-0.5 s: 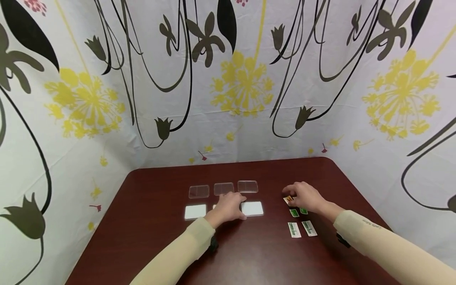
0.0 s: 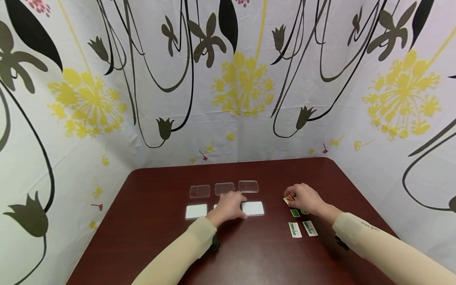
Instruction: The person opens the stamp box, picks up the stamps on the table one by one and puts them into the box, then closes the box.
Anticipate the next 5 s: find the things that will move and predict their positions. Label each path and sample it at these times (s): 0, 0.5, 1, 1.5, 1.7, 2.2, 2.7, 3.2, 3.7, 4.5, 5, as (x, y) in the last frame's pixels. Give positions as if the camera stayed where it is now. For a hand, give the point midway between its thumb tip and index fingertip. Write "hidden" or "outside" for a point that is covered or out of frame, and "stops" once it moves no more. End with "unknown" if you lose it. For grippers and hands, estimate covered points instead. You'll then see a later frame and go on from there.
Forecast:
orange and yellow stamp: (289, 199) (289, 200) (288, 198) (285, 196) (281, 196) (270, 197) (260, 203) (259, 205) stops
right hand: (290, 201) (290, 201) (290, 198) (289, 195) (286, 195) (274, 196) (264, 203) (261, 205) (260, 204) (260, 201) (283, 194)

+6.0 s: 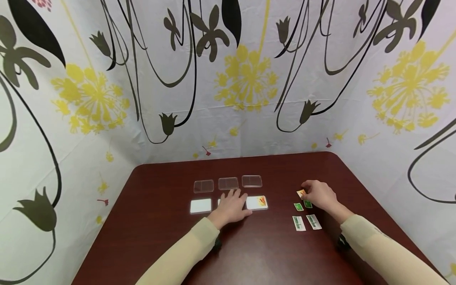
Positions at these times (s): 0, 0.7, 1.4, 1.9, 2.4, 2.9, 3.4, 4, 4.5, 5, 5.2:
orange and yellow stamp: (302, 194) (301, 193) (302, 189) (300, 187) (294, 188) (281, 187) (268, 189) (255, 197) (253, 201) stops
right hand: (305, 192) (305, 193) (304, 188) (303, 187) (296, 187) (283, 187) (271, 187) (258, 194) (256, 199) stops

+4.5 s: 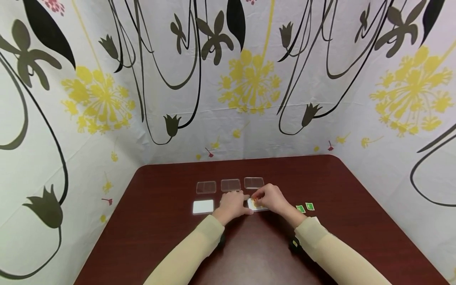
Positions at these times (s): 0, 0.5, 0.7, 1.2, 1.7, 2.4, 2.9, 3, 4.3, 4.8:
left hand: (256, 204) (255, 204) (255, 204) (255, 204) (256, 204) (245, 203) (238, 205) (237, 205) stops
right hand: (258, 201) (257, 201) (257, 202) (257, 199) (264, 190) (279, 186) (296, 195) (300, 199) (303, 209) (297, 203)

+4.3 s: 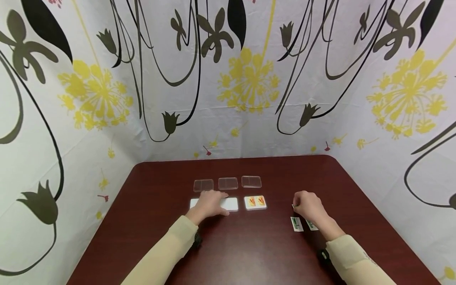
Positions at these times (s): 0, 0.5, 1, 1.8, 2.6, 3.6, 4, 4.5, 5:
small green stamp: (294, 207) (292, 203) (285, 197) (271, 195) (246, 191) (232, 202) stops
right hand: (299, 208) (294, 202) (288, 198) (274, 194) (249, 190) (237, 201) stops

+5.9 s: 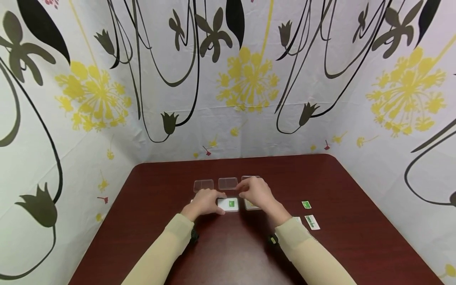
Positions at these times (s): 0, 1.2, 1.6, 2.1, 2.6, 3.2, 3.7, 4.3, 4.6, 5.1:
small green stamp: (306, 205) (306, 205) (306, 205) (306, 202) (306, 202) (305, 202) (305, 199) (303, 187) (297, 184) (279, 183)
right hand: (242, 192) (295, 184) (308, 195) (310, 199) (313, 203) (309, 202) (309, 197) (309, 185) (303, 182) (284, 182)

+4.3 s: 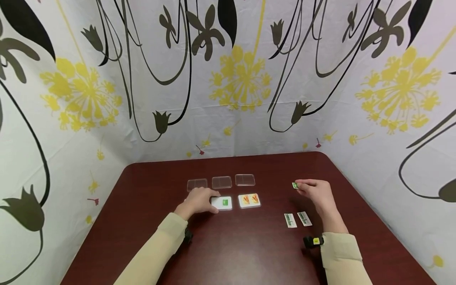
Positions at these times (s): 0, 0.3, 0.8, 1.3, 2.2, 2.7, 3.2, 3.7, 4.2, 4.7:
small green stamp: (295, 185) (289, 183) (272, 182) (250, 183) (221, 190) (218, 199) stops
right hand: (301, 183) (295, 180) (276, 181) (254, 183) (226, 188) (222, 197) (221, 199) (221, 199) (223, 193) (228, 183)

